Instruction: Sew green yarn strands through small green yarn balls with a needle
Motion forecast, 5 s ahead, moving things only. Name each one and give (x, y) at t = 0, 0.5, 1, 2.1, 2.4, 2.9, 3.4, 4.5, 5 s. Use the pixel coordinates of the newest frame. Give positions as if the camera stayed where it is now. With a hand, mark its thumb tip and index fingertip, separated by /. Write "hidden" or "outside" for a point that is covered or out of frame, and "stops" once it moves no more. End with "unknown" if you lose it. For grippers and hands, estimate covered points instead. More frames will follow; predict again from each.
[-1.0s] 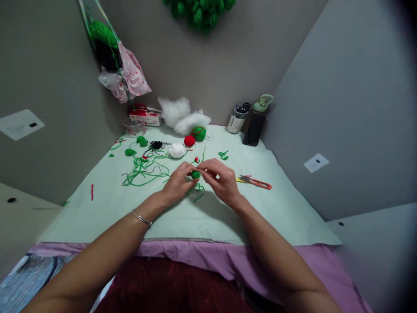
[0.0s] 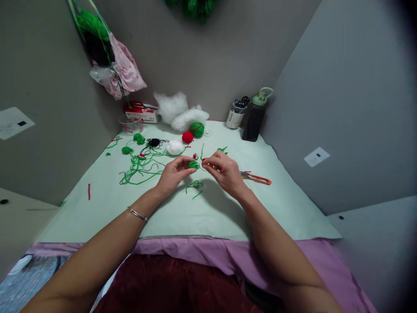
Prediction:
small green yarn ball: (194, 164) (193, 164) (194, 168) (200, 179) (201, 184) (194, 177) (190, 175) (183, 168) hidden
sewing needle: (202, 163) (201, 166) (199, 171) (201, 170) (210, 169) hidden hidden hidden hidden
green yarn strand: (199, 166) (200, 170) (199, 178) (202, 183) (206, 177) (210, 170) (206, 168) (205, 163) (197, 165)
left hand: (197, 170)/(195, 162) (197, 170)/(194, 163) (199, 173)/(197, 165) (202, 175)/(202, 175) (205, 178)/(206, 180) (197, 169)/(200, 168) (196, 165)/(199, 173) (190, 157)/(191, 167) (191, 164)/(190, 162)
right hand: (203, 165)/(202, 167) (205, 168)/(202, 172) (198, 170)/(201, 172) (199, 168)/(201, 170) (212, 152)/(215, 156) (222, 150)/(223, 154) (217, 153)/(216, 154) (223, 156)/(221, 156) (206, 156)/(207, 160)

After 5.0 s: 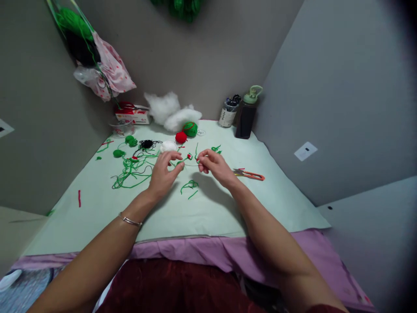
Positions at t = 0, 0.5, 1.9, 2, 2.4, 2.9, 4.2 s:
left hand: (185, 164)/(183, 162) (190, 165)/(195, 173) (185, 167)/(191, 161) stops
right hand: (199, 155)/(200, 159) (192, 158)/(195, 162) (194, 165)/(190, 162) (194, 165)/(190, 164) (191, 167)/(189, 168) stops

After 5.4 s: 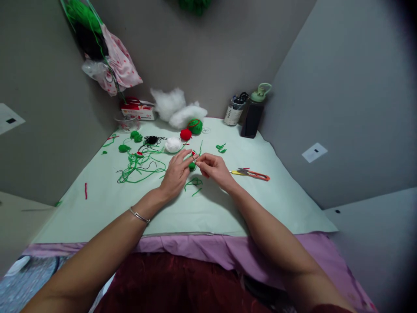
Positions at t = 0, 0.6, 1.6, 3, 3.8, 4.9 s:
small green yarn ball: (192, 166) (190, 167) (190, 166) (183, 169) (184, 167) (196, 168)
orange thread snips: (255, 175) (255, 175) (255, 175) (238, 164) (198, 163) (209, 167)
green yarn strand: (195, 161) (192, 162) (192, 162) (185, 159) (185, 158) hidden
left hand: (186, 167)/(198, 158) (190, 162)/(188, 163) (185, 159)/(183, 159) (180, 153)/(182, 153) (181, 151)/(182, 152) (200, 173)/(197, 163)
right hand: (195, 162)/(197, 166) (196, 167)/(194, 168) (197, 165)/(195, 167) (236, 161)/(234, 160) (189, 171)/(190, 171) (196, 158)/(199, 164)

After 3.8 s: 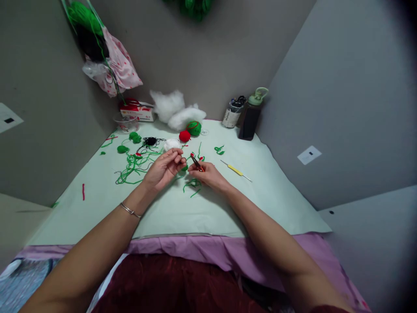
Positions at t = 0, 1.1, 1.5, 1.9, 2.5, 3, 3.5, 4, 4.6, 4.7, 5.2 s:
small green yarn ball: (184, 168) (196, 169) (195, 173) (198, 175) (198, 177) (200, 179) (196, 173) (196, 172) (198, 174) (199, 175) (200, 178)
orange thread snips: (197, 164) (208, 168) (206, 173) (212, 169) (212, 169) (212, 168) (216, 161) (213, 173) (213, 177) stops
left hand: (181, 153)/(182, 153) (199, 174)/(197, 165) (199, 177)/(197, 171) (199, 180)/(200, 170) (201, 182)/(202, 173) (200, 183)/(203, 176) (196, 177)/(199, 170) (196, 177)/(199, 168) (196, 180)/(204, 166) (197, 181)/(205, 167) (198, 183)/(207, 169)
right hand: (189, 172)/(189, 172) (196, 160)/(199, 165) (196, 158)/(194, 168) (197, 161)/(202, 164) (199, 166)/(200, 160) (199, 167)/(201, 161) (209, 163)/(205, 165) (207, 169)/(207, 177) (204, 170)/(206, 180) (203, 171)/(204, 180) (204, 173)/(210, 181)

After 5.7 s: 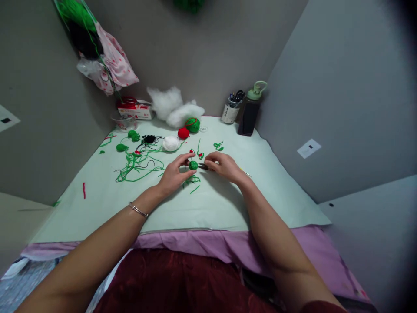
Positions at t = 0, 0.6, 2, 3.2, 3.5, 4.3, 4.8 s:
small green yarn ball: (193, 165) (201, 161) (194, 167) stops
sewing needle: hidden hidden (208, 145) (199, 154) (197, 156) (204, 149) (209, 150)
green yarn strand: hidden (193, 170) (197, 151) (195, 157) (193, 157) (202, 162) (205, 159)
left hand: (195, 172)/(197, 156) (189, 158)/(190, 151) (187, 157)/(185, 161) (196, 165)/(195, 166) (192, 160)/(190, 156) (200, 174)/(198, 175) (197, 171)/(196, 169)
right hand: (204, 162)/(205, 165) (201, 160)/(202, 157) (210, 145)/(207, 151) (202, 152)/(202, 157) (198, 158)/(198, 163) (211, 147)/(213, 149) (213, 145)/(215, 147)

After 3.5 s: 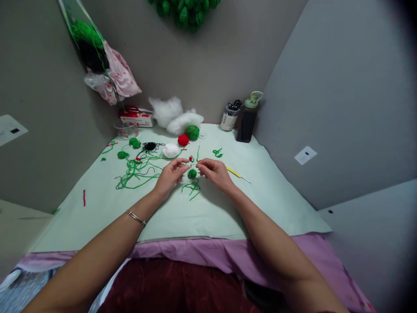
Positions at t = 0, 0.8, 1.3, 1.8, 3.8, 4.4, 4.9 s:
small green yarn ball: (192, 174) (192, 174) (192, 174) (192, 176) hidden (122, 159) (122, 159)
small green yarn ball: (123, 155) (123, 155) (123, 155) (123, 155) (121, 154) (165, 152) (184, 167)
sewing needle: (197, 163) (204, 157) (208, 158) (211, 157) (208, 154) (208, 152) (201, 157)
green yarn strand: (193, 164) (201, 169) (204, 166) (208, 167) (207, 171) (204, 172) (203, 176)
left hand: (191, 167)/(190, 163) (199, 181)/(197, 182) (196, 178)/(195, 176) (191, 178)/(199, 172) (127, 155)/(128, 151) (161, 148)/(162, 148) (185, 161)/(184, 165)
right hand: (197, 165)/(197, 170) (210, 154)/(212, 157) (212, 153)/(214, 155) (212, 152)/(213, 154) (209, 155)/(209, 157) (207, 158)/(206, 158) (201, 161)/(200, 161)

